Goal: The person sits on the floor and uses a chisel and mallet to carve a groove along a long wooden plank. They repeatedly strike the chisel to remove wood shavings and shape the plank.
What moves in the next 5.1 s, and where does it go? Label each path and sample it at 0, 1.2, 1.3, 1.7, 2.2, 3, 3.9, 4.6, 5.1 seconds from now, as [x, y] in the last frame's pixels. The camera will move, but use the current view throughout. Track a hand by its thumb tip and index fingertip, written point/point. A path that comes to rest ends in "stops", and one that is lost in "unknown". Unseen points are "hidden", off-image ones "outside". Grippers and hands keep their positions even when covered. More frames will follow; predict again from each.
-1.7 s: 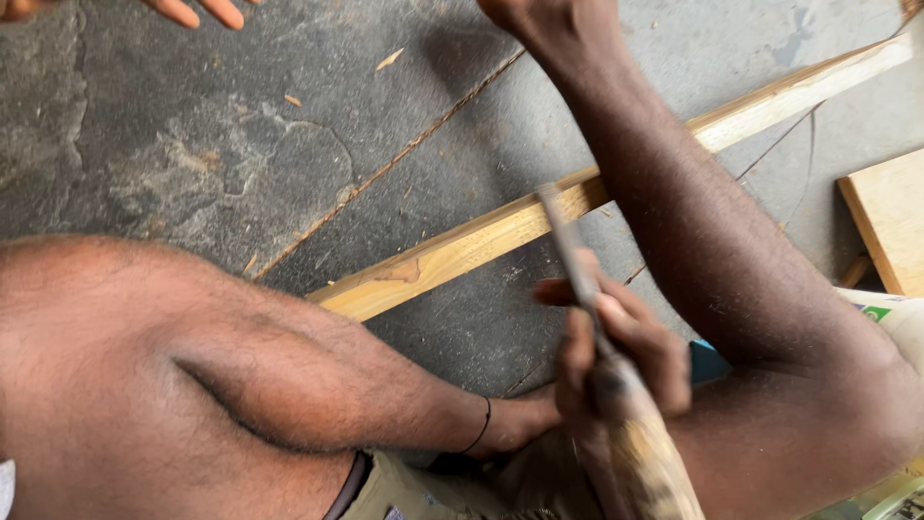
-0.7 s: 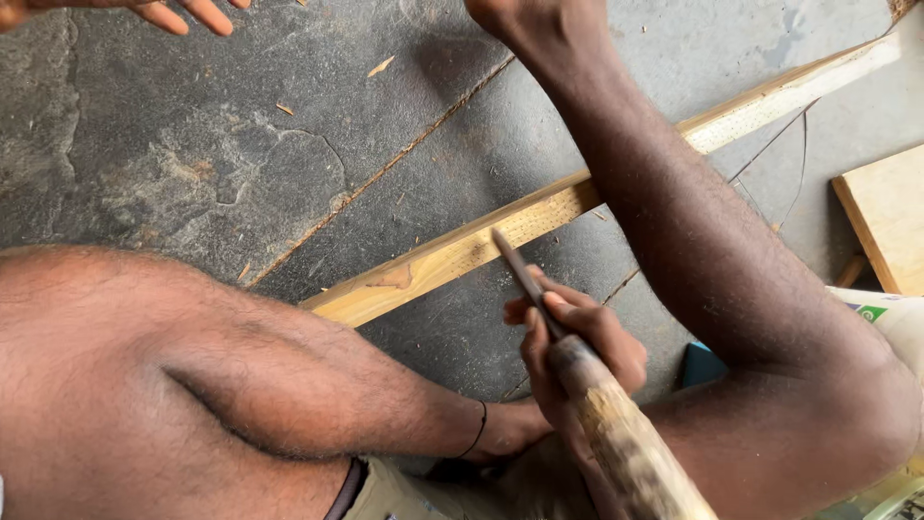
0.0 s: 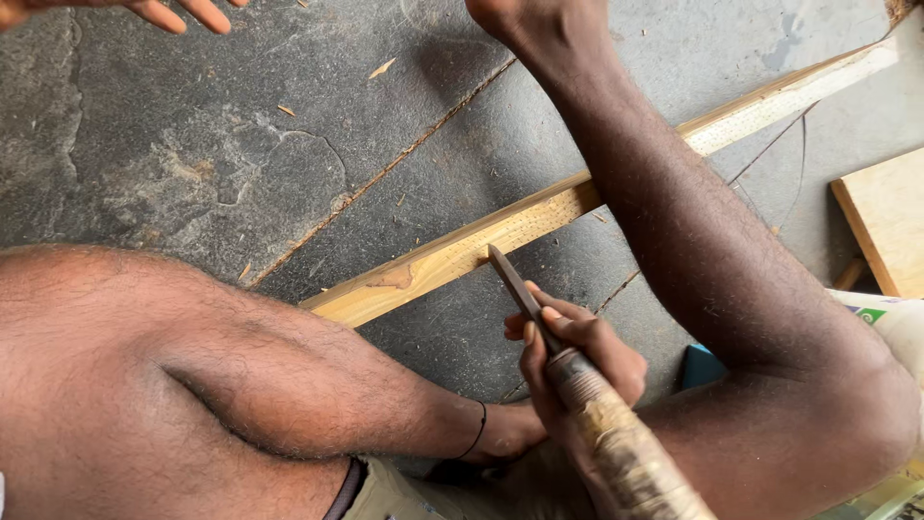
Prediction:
chisel with a wooden handle: [583, 386] [622, 391] [636, 401] [594, 359] [584, 355] [613, 363] [595, 362] [598, 355] [616, 358]
right hand: [534, 318]/[552, 313] [572, 309]/[592, 300] [572, 306]/[591, 302] [546, 297]/[568, 296] [544, 289]/[560, 284] [567, 288]/[586, 279] [542, 287]/[563, 286] [547, 280]/[568, 282] [573, 284]/[591, 280]

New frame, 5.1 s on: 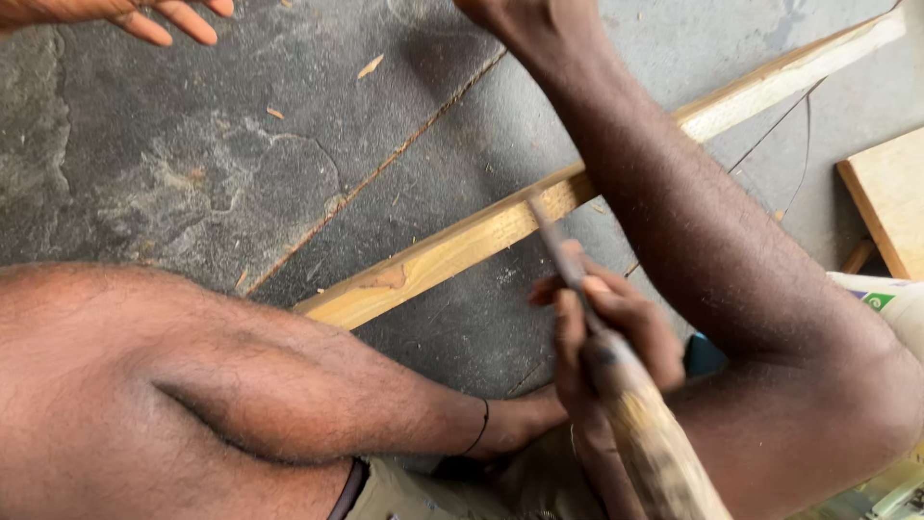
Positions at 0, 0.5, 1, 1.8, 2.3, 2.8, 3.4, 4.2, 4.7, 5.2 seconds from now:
chisel with a wooden handle: [614, 368] [619, 371] [739, 404] [865, 494] [802, 470] [606, 412] [583, 354] [643, 402] [572, 358] [586, 365]
long narrow wooden plank: [494, 231] [494, 231] [494, 231] [513, 186] [555, 166] [558, 193] stops
left hand: [598, 431]/[616, 410] [601, 435]/[620, 409] [503, 204]/[504, 125] [367, 255]/[375, 224] [431, 242]/[427, 164] [418, 177]/[423, 98] [382, 57]/outside [405, 78]/outside [404, 79]/outside [401, 83]/outside
right hand: [568, 295]/[586, 291] [578, 301]/[601, 296] [664, 317]/[700, 315] [794, 412]/[854, 351] [700, 383]/[804, 332] [540, 341]/[560, 337] [472, 296]/[511, 272] outside outside [510, 231]/[530, 230]

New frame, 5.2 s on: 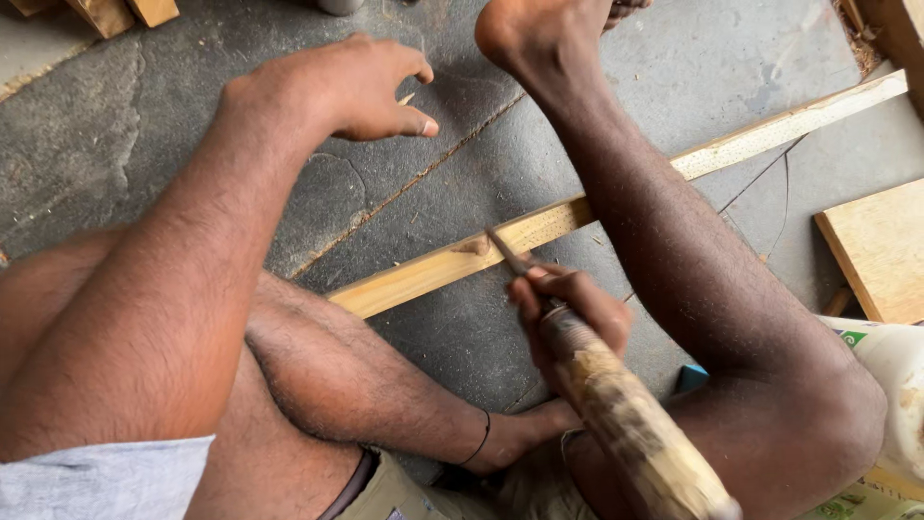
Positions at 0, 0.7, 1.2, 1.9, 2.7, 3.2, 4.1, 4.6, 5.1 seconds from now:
chisel with a wooden handle: [580, 354] [579, 359] [631, 372] [616, 369] [628, 363] [627, 357] [588, 357] [636, 361] [648, 372]
right hand: [515, 241]/[532, 239] [528, 280]/[545, 283] [569, 289]/[583, 289] [552, 294]/[565, 292] [562, 281]/[573, 282] [572, 285]/[586, 279] [531, 275]/[547, 272] [568, 278]/[587, 276] [599, 296]/[609, 286]

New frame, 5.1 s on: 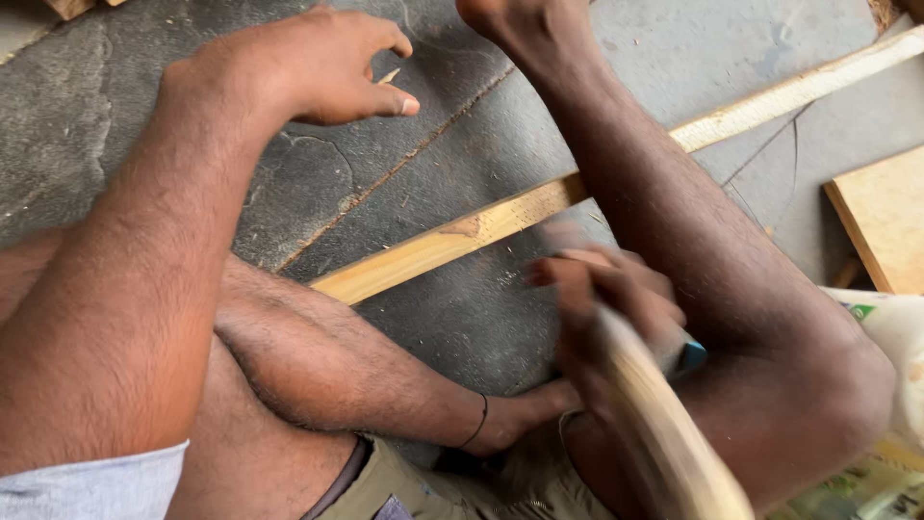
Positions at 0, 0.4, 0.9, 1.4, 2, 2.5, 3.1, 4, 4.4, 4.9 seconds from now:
chisel with a wooden handle: [624, 354] [597, 348] [586, 344] [634, 349] [587, 342] [623, 338] [589, 330] [601, 341] [618, 346] [640, 373]
right hand: [573, 275]/[585, 264] [554, 275]/[574, 269] [528, 265]/[539, 264] [572, 260]/[592, 266] [526, 255]/[540, 263] [555, 260]/[570, 256] [534, 259]/[556, 250] [540, 255]/[562, 256] [554, 267]/[577, 263] [564, 282]/[584, 277]

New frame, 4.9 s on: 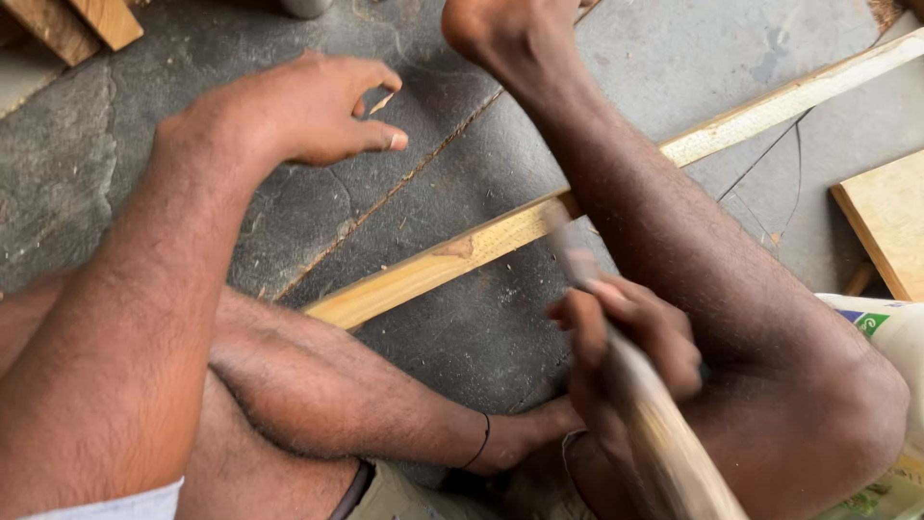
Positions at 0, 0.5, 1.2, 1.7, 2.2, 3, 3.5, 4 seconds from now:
chisel with a wooden handle: [635, 383] [599, 362] [602, 361] [612, 361] [645, 378] [652, 365] [607, 352] [631, 358]
left hand: [394, 143]/[382, 78] [397, 155]/[391, 76] [401, 155]/[392, 76] [403, 152]/[394, 71] [402, 148]/[392, 71] [406, 149]/[398, 71] [415, 153]/[407, 75] [400, 125]/[392, 47]
right hand: [557, 295]/[577, 290] [536, 283]/[553, 286] [538, 285]/[555, 279] [554, 277]/[574, 272] [576, 279]/[601, 268] [580, 272]/[602, 271] [538, 274]/[559, 267] [557, 277]/[582, 273]

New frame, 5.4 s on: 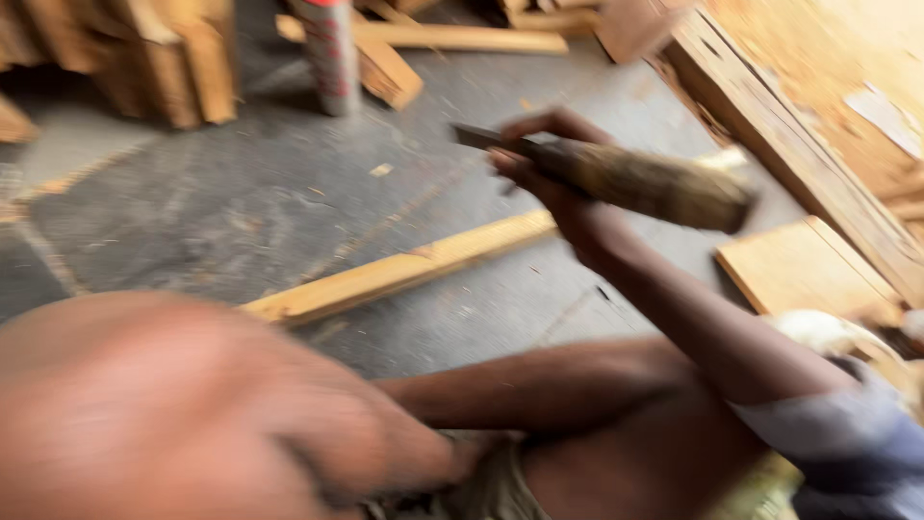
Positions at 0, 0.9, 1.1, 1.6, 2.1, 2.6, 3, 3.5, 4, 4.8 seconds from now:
chisel with a wooden handle: [599, 173] [625, 237] [551, 273] [477, 194] [505, 193] [551, 260] [532, 303] [524, 311] [527, 319] [501, 327]
long narrow wooden plank: [498, 237] [539, 236] [540, 268] [514, 206] [500, 201] [482, 214] [482, 223] [482, 223] [483, 236] [476, 236]
left hand: [334, 396]/[299, 335] [399, 318]/[389, 280] [414, 351]/[407, 297] [407, 302]/[385, 271] [408, 299]/[388, 263] [381, 324]/[384, 297] [405, 317]/[406, 289] [403, 319]/[413, 287] [403, 340]/[412, 298] [415, 331]/[400, 323]
right hand: [499, 172]/[506, 150] [570, 181]/[572, 180] [500, 215]/[513, 223] [438, 173]/[459, 181] [450, 169]/[467, 178] [485, 239]/[494, 230] [464, 274]/[475, 272] [458, 283]/[470, 280] [462, 292]/[476, 290] [445, 294]/[455, 292]

